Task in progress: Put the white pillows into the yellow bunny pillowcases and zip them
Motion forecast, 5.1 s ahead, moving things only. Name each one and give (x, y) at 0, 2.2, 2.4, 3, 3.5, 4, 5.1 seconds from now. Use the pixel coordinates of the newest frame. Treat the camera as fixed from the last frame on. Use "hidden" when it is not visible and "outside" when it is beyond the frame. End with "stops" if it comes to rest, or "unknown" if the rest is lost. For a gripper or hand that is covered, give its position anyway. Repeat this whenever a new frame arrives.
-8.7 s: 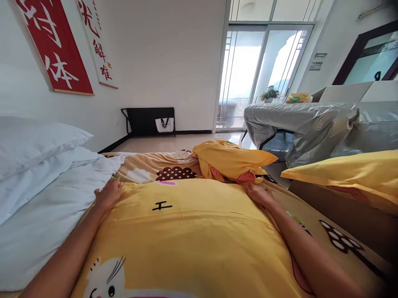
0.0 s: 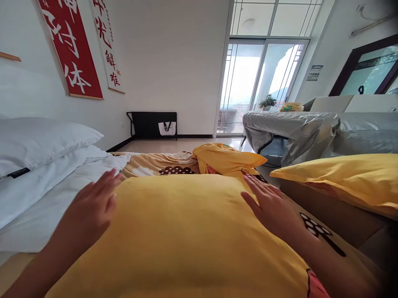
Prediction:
pillow in yellow bunny pillowcase: (183, 236) hidden (184, 221) (183, 217) stops

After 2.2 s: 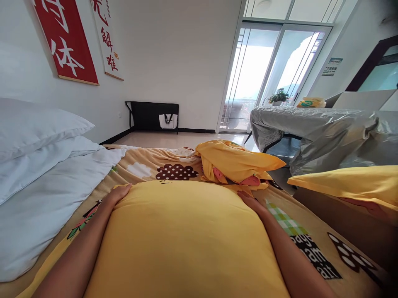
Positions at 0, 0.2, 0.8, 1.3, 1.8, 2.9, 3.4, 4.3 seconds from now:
pillow in yellow bunny pillowcase: hidden (184, 235) (186, 248) (186, 248) (186, 248) (186, 248) (186, 234) (189, 250)

